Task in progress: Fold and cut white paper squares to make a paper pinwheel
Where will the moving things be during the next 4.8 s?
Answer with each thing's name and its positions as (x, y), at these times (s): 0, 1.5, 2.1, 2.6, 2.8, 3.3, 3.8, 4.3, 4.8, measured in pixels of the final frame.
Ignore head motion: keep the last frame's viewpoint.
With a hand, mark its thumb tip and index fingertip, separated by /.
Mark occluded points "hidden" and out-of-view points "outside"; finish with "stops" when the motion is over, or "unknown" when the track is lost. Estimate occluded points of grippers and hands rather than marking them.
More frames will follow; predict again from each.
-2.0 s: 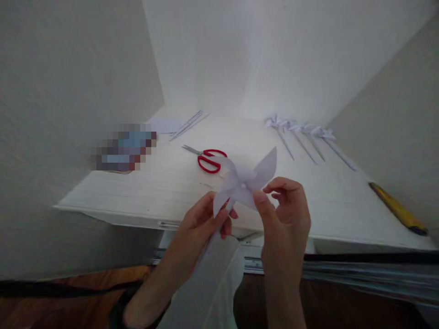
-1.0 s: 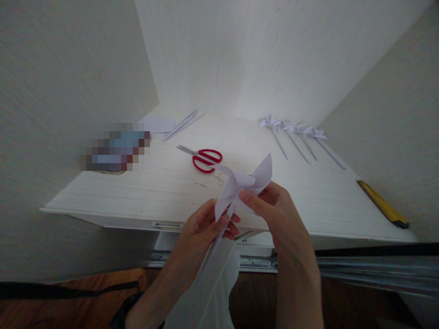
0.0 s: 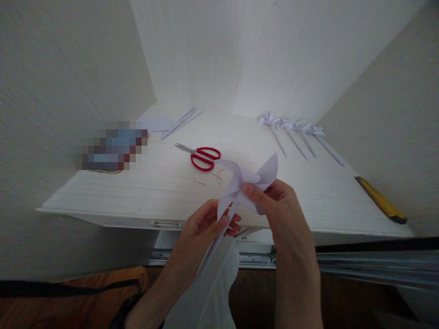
white paper pinwheel: (241, 187) (234, 171) (243, 169) (264, 112) (270, 80) (257, 131) (250, 121) (257, 116) (258, 114)
left hand: (233, 215)/(235, 213) (227, 235)/(232, 236) (220, 238)/(225, 245) (237, 218)/(245, 223) (248, 185)/(255, 191) (235, 147)/(233, 140) (231, 148)/(228, 146) (230, 145)/(227, 150) (230, 144)/(228, 151)
right hand: (241, 185)/(241, 182) (221, 220)/(216, 212) (216, 218)/(211, 222) (236, 212)/(235, 212) (245, 176)/(243, 179) (258, 157)/(261, 155) (256, 144)/(261, 141) (260, 139)/(265, 136) (263, 142)/(268, 140)

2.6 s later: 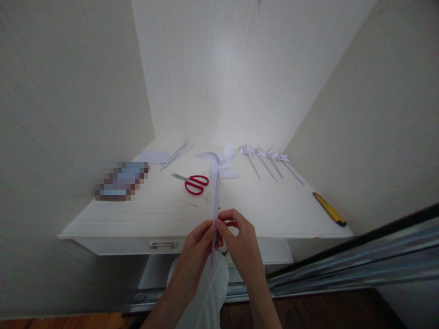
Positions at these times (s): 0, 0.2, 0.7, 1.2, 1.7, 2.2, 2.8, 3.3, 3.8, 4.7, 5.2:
white paper pinwheel: (218, 171) (223, 155) (233, 164) (229, 156) (234, 152) (234, 150) (239, 150) stops
left hand: (219, 225)/(226, 230) (226, 203)/(233, 207) (220, 175)/(218, 169) (217, 176)/(214, 174) (215, 174)/(214, 177) (216, 173)/(214, 178) stops
right hand: (218, 221)/(218, 222) (225, 197)/(224, 199) (238, 181)/(241, 179) (237, 171)/(241, 168) (240, 166)/(244, 164) (243, 169)/(246, 167) (245, 168)/(249, 166) (258, 169)/(262, 168) (277, 171)/(282, 171) unknown

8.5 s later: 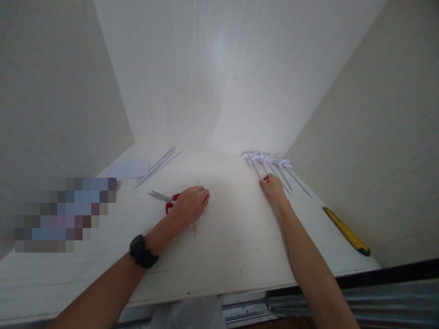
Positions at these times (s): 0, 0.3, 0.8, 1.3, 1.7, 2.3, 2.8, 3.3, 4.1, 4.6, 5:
white paper square: (130, 169) (130, 169) (130, 169) (130, 169) (135, 168) (144, 166) (152, 164) (190, 191) (192, 209) (191, 211) (197, 192)
left hand: (208, 195)/(205, 200) (212, 204)/(212, 194) (200, 194)/(199, 185) (153, 174)/(147, 167) unknown
right hand: (261, 181)/(264, 177) (254, 176)/(257, 172) (206, 190)/(210, 185) (207, 188)/(210, 183) unknown

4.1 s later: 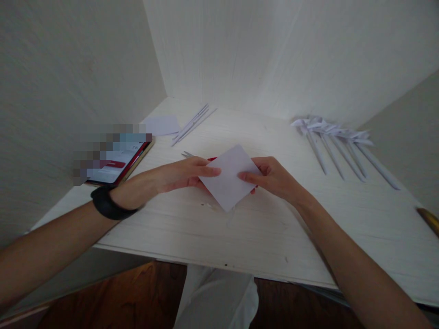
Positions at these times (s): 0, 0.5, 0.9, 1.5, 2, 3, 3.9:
white paper square: (230, 177) (228, 179) (237, 159) (233, 166) (233, 166) (237, 164) (236, 164)
right hand: (237, 177)/(236, 180) (237, 169)/(231, 165) (252, 155)/(246, 144) (245, 165)/(232, 160) (236, 169)/(240, 154) (232, 171)/(237, 170) (232, 173)/(239, 170)

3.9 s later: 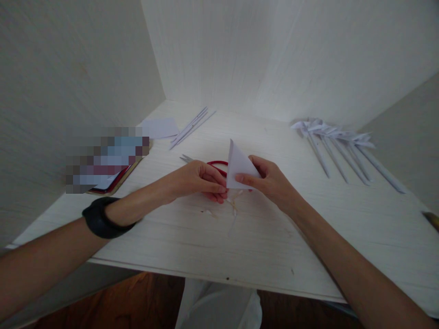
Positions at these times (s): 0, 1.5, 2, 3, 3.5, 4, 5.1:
white paper square: (239, 170) (238, 178) (238, 180) (238, 189) (239, 191) (239, 192) (241, 197)
left hand: (226, 191)/(229, 191) (225, 191)/(220, 193) (224, 191)/(219, 192) (223, 200)/(216, 201) (224, 203)/(216, 202) (223, 203)/(216, 202) (224, 207)/(216, 206)
right hand: (233, 178)/(241, 175) (242, 177)/(243, 179) (240, 176)/(246, 179) (241, 176)/(243, 176) (241, 175)/(248, 179) (240, 176)/(247, 180) (239, 171)/(245, 179)

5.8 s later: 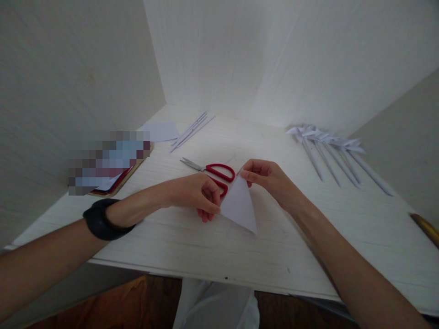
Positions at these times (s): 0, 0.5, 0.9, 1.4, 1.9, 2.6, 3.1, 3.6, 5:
white paper square: (239, 204) (240, 206) (241, 209) (232, 185) (232, 180) (230, 173) (228, 171) (226, 166) (227, 149)
left hand: (222, 214)/(216, 212) (223, 215)/(215, 212) (223, 215)/(216, 213) (216, 198)/(211, 197) (216, 193)/(211, 194) (211, 188)/(208, 190) (210, 183)/(206, 185) (210, 179)/(204, 181) (212, 167)/(206, 167)
right hand: (238, 173)/(242, 178) (239, 174)/(245, 178) (241, 173)/(247, 178) (237, 180)/(241, 183) (238, 179)/(242, 182) (238, 180)/(244, 184) (238, 181)/(241, 184) (240, 177)/(241, 183) (247, 165)/(250, 168)

